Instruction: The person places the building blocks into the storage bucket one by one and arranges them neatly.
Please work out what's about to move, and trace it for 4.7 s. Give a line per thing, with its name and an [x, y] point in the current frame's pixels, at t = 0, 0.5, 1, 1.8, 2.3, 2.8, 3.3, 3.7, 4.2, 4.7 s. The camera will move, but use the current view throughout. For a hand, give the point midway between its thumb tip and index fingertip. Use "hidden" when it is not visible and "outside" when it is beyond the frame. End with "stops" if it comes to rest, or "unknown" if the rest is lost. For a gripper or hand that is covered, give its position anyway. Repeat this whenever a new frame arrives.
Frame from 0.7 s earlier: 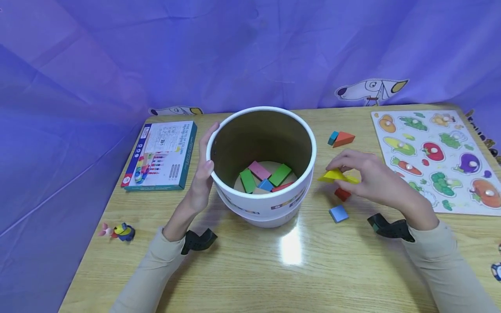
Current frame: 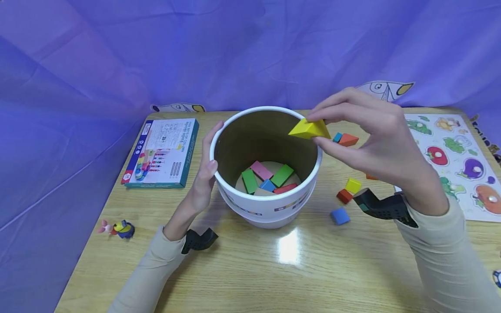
yellow triangular block: [309, 130] [284, 134] [290, 176] stops
red square block: [344, 196] [344, 196] [344, 196] [345, 195] [332, 196] [346, 172] [314, 134] [281, 139] [271, 185] [271, 185]
right hand: [312, 133] [284, 137] [311, 141] [342, 197] [329, 199] [345, 174] [316, 138] [281, 143] [299, 142] [349, 166]

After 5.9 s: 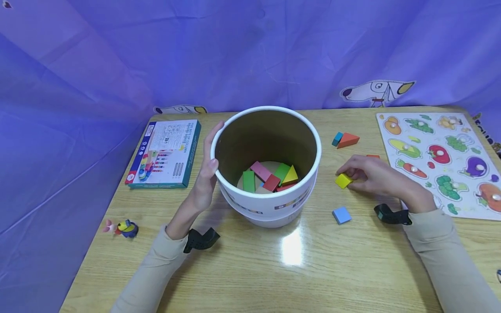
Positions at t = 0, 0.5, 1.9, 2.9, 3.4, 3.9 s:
yellow square block: [343, 180] [339, 180] [290, 130] [273, 169] stops
orange rectangular block: [373, 157] [373, 157] [373, 157] [373, 157] [366, 165] [368, 171]
right hand: [340, 181] [337, 181] [296, 135] [363, 144] [358, 164] [362, 170]

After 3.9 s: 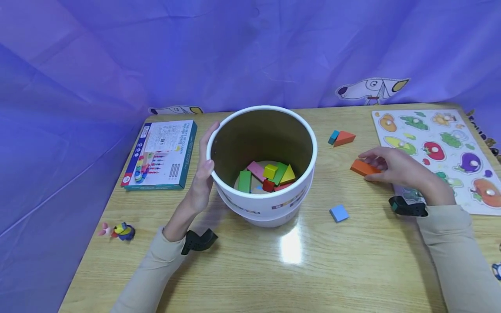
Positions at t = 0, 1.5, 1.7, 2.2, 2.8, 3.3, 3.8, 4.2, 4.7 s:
orange rectangular block: [364, 169] [280, 133] [283, 132] [274, 182] stops
orange triangular block: [344, 137] [344, 137] [344, 137] [344, 137] [344, 137] [344, 141] [344, 160] [347, 148] [322, 126]
right hand: [359, 168] [282, 138] [284, 138] [301, 140] [340, 134] [339, 142] [340, 162] [342, 151] [320, 130]

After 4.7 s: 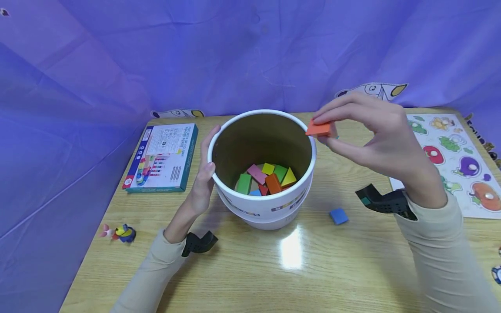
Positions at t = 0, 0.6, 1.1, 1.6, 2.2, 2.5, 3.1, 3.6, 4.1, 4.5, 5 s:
orange triangular block: [321, 129] [287, 137] [276, 183] stops
light blue square block: [338, 217] [338, 217] [338, 217] [338, 217] [340, 217] [339, 216] [345, 158] [296, 137] [285, 142] [258, 191] [258, 191]
right hand: [318, 132] [284, 141] [287, 146] [339, 171] [331, 220] [331, 218] [342, 163] [295, 143] [282, 146] [302, 132] [335, 122]

